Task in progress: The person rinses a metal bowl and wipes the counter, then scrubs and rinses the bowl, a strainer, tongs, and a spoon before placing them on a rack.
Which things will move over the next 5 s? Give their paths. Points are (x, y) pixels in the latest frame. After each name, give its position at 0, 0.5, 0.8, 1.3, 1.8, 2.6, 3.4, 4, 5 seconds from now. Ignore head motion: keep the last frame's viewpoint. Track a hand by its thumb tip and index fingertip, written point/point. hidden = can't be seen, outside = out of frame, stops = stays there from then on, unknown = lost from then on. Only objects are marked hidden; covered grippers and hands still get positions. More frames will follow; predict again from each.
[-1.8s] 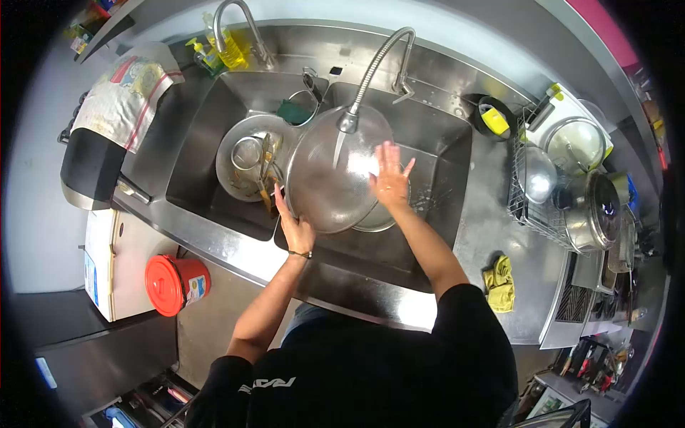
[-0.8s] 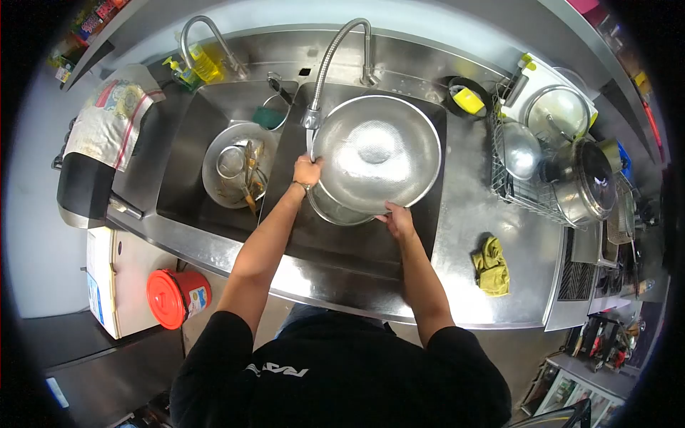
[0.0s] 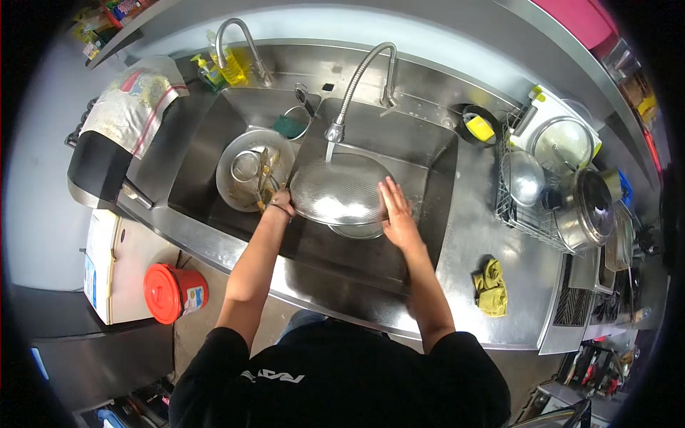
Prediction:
large perforated steel colander: (341, 189) (342, 210) (346, 208) (359, 212) (372, 207) (389, 213) (379, 191) (343, 210) (328, 215)
flexible faucet spout with spray head: (335, 132) (343, 136) (393, 151) stops
left hand: (294, 177)/(305, 180) (288, 198)/(305, 204) (290, 196)/(310, 200) (314, 194)/(317, 215) (328, 187)/(333, 208) (329, 184)/(352, 209) (347, 229)/(341, 208) (306, 227)/(306, 220) (298, 222)/(284, 201)
right hand: (383, 212)/(381, 183) (340, 114)/(338, 115) (393, 132)/(385, 131) (403, 181)/(402, 177) (424, 187)/(410, 189) (443, 200)/(442, 218) (386, 186)/(402, 166) (360, 259)/(369, 247) (388, 217)/(375, 230)

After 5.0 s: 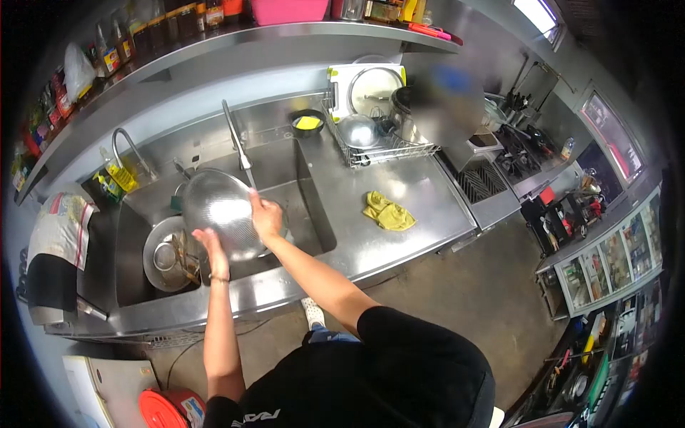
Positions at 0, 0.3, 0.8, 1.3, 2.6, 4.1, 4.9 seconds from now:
large perforated steel colander: (223, 214) (237, 209) (364, 102) (418, 94) (418, 117) stops
yellow cloth: (387, 212) (387, 212) (387, 212) (387, 212) (380, 203) (302, 157) (327, 217)
left hand: (206, 229)/(195, 229) (204, 268)/(190, 258) (239, 291)/(245, 293) (248, 265)/(248, 268) (249, 263)/(246, 262) (240, 262)/(241, 265) (240, 262)/(241, 267)
right hand: (254, 188)/(258, 209) (295, 185)/(292, 209) (417, 124)/(398, 127) (446, 109)/(434, 107) (371, 214)/(370, 200) (301, 163)/(293, 162) (330, 221)/(322, 216)

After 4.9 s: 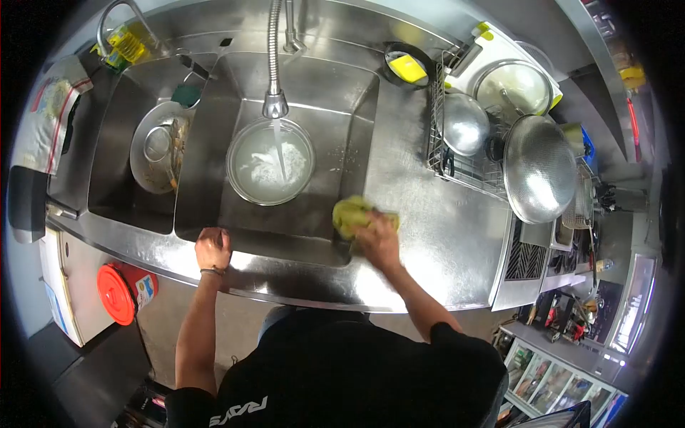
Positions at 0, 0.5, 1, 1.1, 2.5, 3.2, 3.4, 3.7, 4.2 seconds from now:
yellow cloth: (360, 217) (278, 152) (292, 160) (299, 165) (335, 220) (294, 261) (320, 282) (420, 339) (416, 282)
left hand: (224, 229)/(224, 233) (236, 186)/(239, 186) (297, 127)/(304, 125) (305, 145)/(312, 142) (340, 199)/(330, 189) (279, 217)/(304, 224) (294, 244)/(309, 236) (370, 361)/(372, 352) (406, 285)/(405, 258)
right hand: (359, 234)/(353, 223) (285, 126)/(276, 132) (294, 134)/(284, 136) (293, 152)/(290, 150) (359, 205)/(361, 194) (293, 305)/(307, 288) (369, 291)/(374, 278) (460, 355)/(476, 342) (403, 285)/(422, 266)

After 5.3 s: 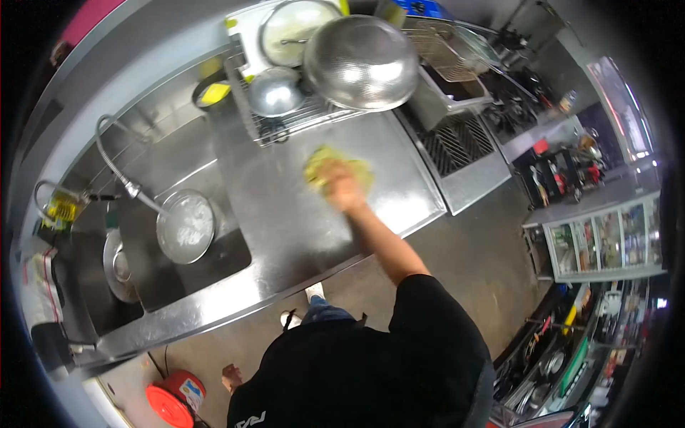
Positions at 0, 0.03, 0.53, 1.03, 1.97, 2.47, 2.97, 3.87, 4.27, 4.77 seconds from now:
yellow cloth: (337, 172) (361, 166) (390, 170) (283, 226) (376, 145) (375, 141) (261, 282) (310, 219) (310, 187) (310, 187)
left hand: (232, 363)/(233, 360) (233, 364)/(234, 361) (221, 353)/(223, 353) (241, 354)/(242, 356) (230, 345)/(232, 347) (235, 376)/(238, 377) (257, 398)/(259, 395) (169, 370)/(172, 368) (173, 250)/(170, 254) (162, 234)/(160, 231)
right hand: (333, 177)/(328, 163) (356, 169)/(353, 154) (378, 177)/(382, 155) (266, 247)/(255, 228) (357, 142)/(368, 128) (349, 143)/(359, 126) (261, 308)/(236, 301) (275, 240)/(274, 218) (201, 154)/(196, 138) (206, 96)/(211, 82)

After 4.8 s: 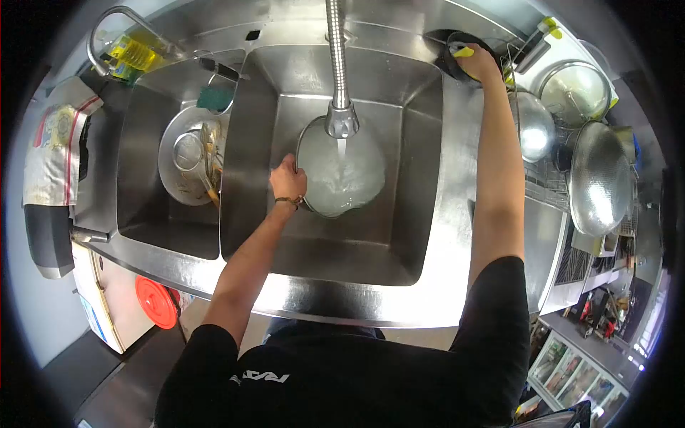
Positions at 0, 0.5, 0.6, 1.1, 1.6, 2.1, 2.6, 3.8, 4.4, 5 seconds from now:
steel mixing bowl: (341, 166) (280, 148) (275, 140) (309, 162) (328, 201) (322, 192) (328, 190) (322, 183) (320, 192) (327, 204)
yellow and green sponge: (463, 51) (465, 52) (467, 41) (365, 147) (320, 177) (339, 176) (299, 161) (303, 188) (288, 176) (285, 157)
left hand: (295, 168)/(294, 162) (260, 162)/(262, 165) (250, 161)/(251, 165) (263, 163)/(260, 165) (279, 190)/(279, 173) (275, 187)/(269, 172) (278, 192)/(271, 171) (277, 188)/(268, 169) (272, 189)/(268, 171) (282, 190)/(278, 170)
right hand: (459, 54)/(467, 41) (463, 55)/(472, 36) (461, 46)/(477, 26) (355, 149)/(372, 128) (320, 186)/(322, 179) (326, 185)/(329, 180) (312, 151)/(323, 149) (302, 193)/(297, 182) (289, 177)/(286, 164) (295, 170)/(279, 165)

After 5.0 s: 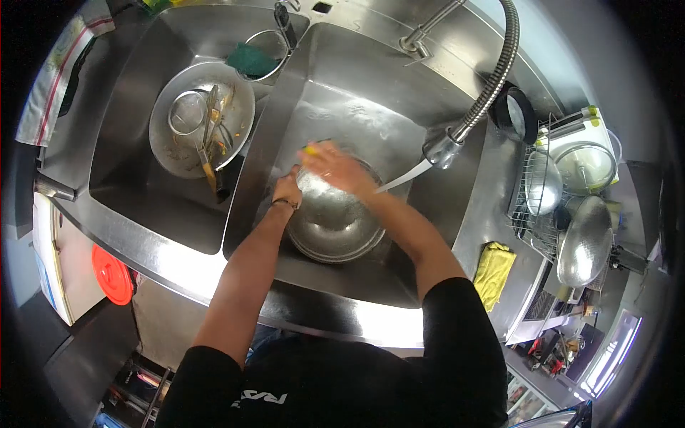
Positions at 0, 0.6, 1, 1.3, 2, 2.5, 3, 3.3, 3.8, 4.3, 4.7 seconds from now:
steel mixing bowl: (336, 210) (332, 201) (333, 199) (323, 206) (352, 190) (341, 190) (338, 193) (333, 190) (322, 188) stops
yellow and green sponge: (311, 151) (320, 197) (324, 220) (344, 195) (397, 184) (346, 157) (372, 176) (388, 213) (535, 190) (503, 103) (500, 124)
left hand: (294, 185)/(293, 162) (287, 181)/(288, 157) (287, 178)/(286, 157) (312, 180)/(306, 169) (350, 191)/(339, 188) (321, 154)/(318, 168) (290, 160)/(297, 175) (289, 156)/(294, 169) (278, 164)/(276, 169) (277, 161)/(278, 173) (280, 167)/(285, 173)
right hand: (319, 168)/(304, 158) (321, 220)/(319, 205) (319, 225)/(322, 212) (355, 180)/(334, 173) (389, 180)/(391, 180) (349, 160)/(352, 150) (372, 184)/(369, 171) (401, 205)/(396, 202) (537, 175)/(539, 168) (499, 112)/(502, 109) (515, 128)/(506, 106)

